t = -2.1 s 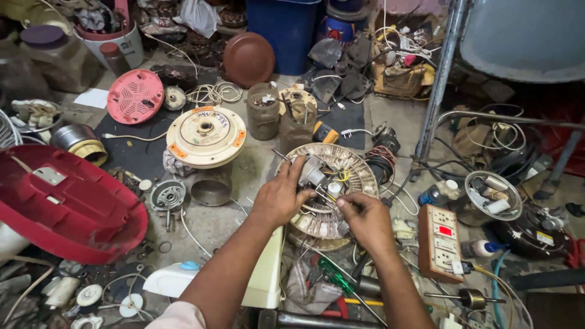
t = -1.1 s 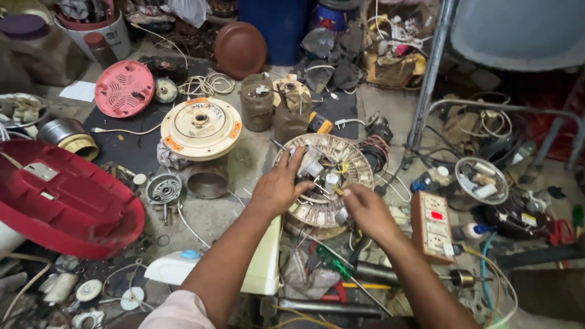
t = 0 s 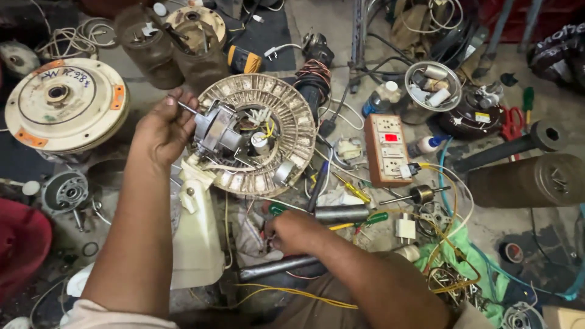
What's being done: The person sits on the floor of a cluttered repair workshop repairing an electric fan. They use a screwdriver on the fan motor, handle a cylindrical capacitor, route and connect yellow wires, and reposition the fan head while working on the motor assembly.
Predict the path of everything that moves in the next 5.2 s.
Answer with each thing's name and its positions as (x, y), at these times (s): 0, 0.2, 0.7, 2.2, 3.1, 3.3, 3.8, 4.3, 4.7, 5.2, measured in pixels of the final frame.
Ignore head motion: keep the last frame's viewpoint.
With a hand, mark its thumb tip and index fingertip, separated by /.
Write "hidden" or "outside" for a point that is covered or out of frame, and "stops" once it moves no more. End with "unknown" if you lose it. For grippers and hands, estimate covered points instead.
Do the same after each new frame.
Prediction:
long yellow screwdriver with green handle: (344, 226) (344, 226) (344, 226) (523, 222) (324, 185) (323, 189) (321, 193) (323, 181) stops
grey fan motor with shaft: (218, 131) (221, 128) (217, 123) (229, 112) (225, 109) (225, 109) (225, 108) (226, 109) stops
left hand: (174, 88)/(181, 84) (177, 89)/(180, 92) (277, 287)/(281, 276) (208, 80)/(199, 81) (207, 76)/(210, 79) (207, 77)/(210, 80) (207, 74)/(210, 81) (207, 77)/(211, 80) (207, 86)/(215, 84) (213, 83)/(219, 86)
right hand: (277, 245)/(271, 237) (281, 246)/(269, 235) (330, 195)/(336, 183) (533, 261)/(543, 248) (367, 227)/(367, 202) (364, 231)/(364, 205) (363, 234)/(363, 209) (379, 223)/(370, 201) (374, 220)/(371, 191) (365, 215)/(364, 198)

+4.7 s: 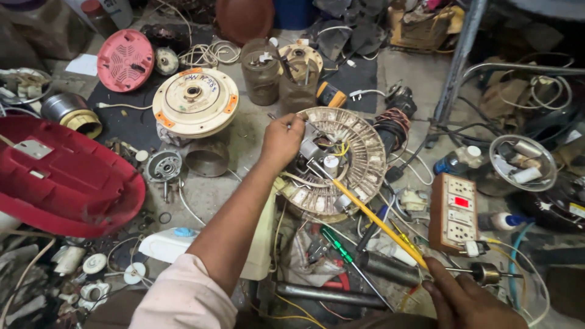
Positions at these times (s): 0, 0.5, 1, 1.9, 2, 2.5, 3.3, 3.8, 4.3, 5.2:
long yellow screwdriver with green handle: (386, 229) (388, 234) (398, 241) (391, 227) (387, 231) (389, 229) (395, 234) (445, 271) (486, 275) (494, 279)
left hand: (300, 117)/(305, 117) (304, 116)/(308, 120) (297, 112)/(304, 116) (296, 112)/(303, 115) (296, 113)/(301, 116) (296, 113)/(300, 117) (292, 118)/(301, 120) (281, 98)/(279, 107) (279, 102)/(283, 101) (268, 104)/(268, 108)
right hand: (429, 291)/(431, 258) (420, 281)/(421, 262) (436, 295)/(432, 265) (438, 287)/(426, 254) (437, 301)/(420, 259) (440, 301)/(422, 255) (431, 279)/(425, 264) (464, 283)/(467, 264) (451, 297)/(461, 283) (467, 298)/(483, 282)

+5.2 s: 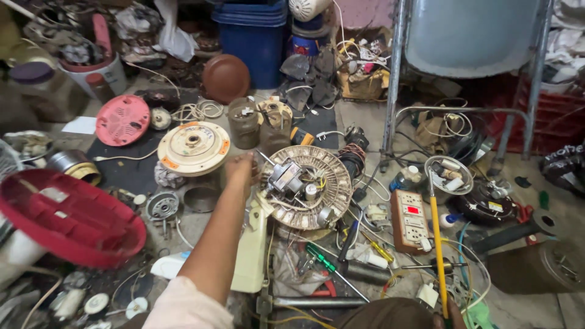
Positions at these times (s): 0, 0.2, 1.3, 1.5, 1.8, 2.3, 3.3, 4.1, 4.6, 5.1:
long yellow screwdriver with green handle: (440, 260) (439, 262) (401, 265) stops
small silver cylindrical component: (324, 215) (324, 215) (324, 215) (324, 215) (324, 215) (324, 215) (326, 228) (331, 231) (332, 228) (334, 226)
grey fan motor with shaft: (286, 176) (286, 176) (286, 176) (286, 176) (283, 185) (281, 187) (289, 185) stops
left hand: (253, 149)/(253, 152) (238, 203)/(240, 203) (222, 210)/(227, 208) (247, 162)/(247, 163) (258, 154)/(258, 162) (253, 157)/(252, 162) (322, 240)/(320, 218) (327, 241)/(325, 220) (346, 217)/(339, 194) unknown
right hand: (432, 291)/(442, 276) (434, 299)/(447, 282) (436, 281)/(441, 274) (365, 223)/(368, 208) (308, 210)/(318, 189) (335, 201)/(333, 190) (339, 229)/(341, 231) (346, 234)/(341, 222) (347, 238)/(349, 224) unknown

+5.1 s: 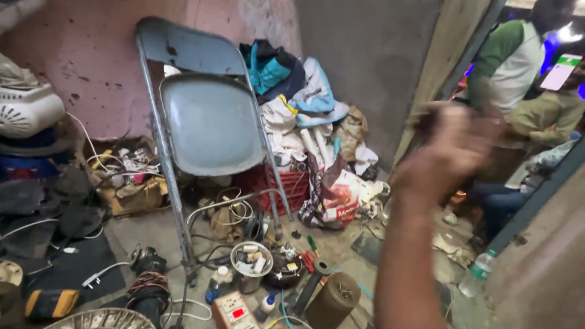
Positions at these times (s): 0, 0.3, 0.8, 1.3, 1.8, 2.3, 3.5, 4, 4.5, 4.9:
right hand: (437, 121)/(476, 104) outside/(180, 322) outside outside outside outside outside outside outside outside

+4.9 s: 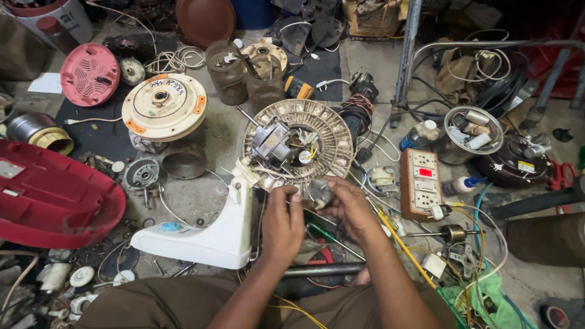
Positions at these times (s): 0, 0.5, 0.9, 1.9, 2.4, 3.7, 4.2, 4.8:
small silver cylindrical component: (318, 192) (314, 191) (317, 191) (300, 177) (307, 176) (301, 174) (304, 173) (310, 176)
left hand: (298, 198)/(294, 191) (304, 197)/(300, 184) (308, 211)/(316, 192) (285, 183)/(284, 177) (289, 185)/(290, 182) (277, 186)/(281, 179) (265, 187)/(266, 176) (291, 188)/(289, 180)
right hand: (332, 185)/(321, 180) (332, 187)/(318, 180) (328, 183)/(316, 185) (313, 183)/(308, 174) (318, 182)/(317, 180) (305, 187)/(308, 169) (307, 185)/(311, 168) (318, 183)/(317, 172)

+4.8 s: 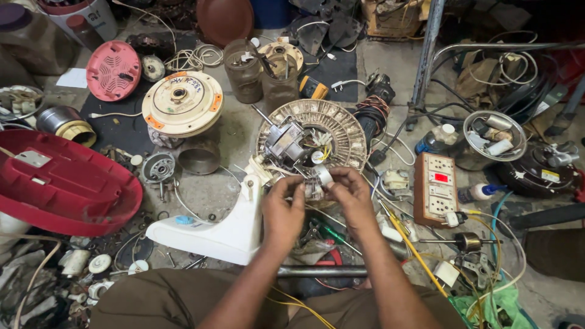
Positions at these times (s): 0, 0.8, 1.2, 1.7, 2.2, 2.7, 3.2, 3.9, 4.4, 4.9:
left hand: (303, 188)/(301, 179) (317, 189)/(314, 191) (313, 187)/(314, 191) (314, 193)/(316, 187) (310, 190)/(309, 187) (300, 187)/(303, 180) (304, 189)/(304, 182) (287, 201)/(286, 190) (287, 191)/(293, 187) (298, 184)/(302, 184)
right hand: (330, 184)/(330, 172) (328, 185)/(333, 178) (329, 183)/(331, 179) (329, 182)/(332, 178) (327, 184)/(331, 175) (320, 176)/(325, 170) (314, 175)/(321, 168) stops

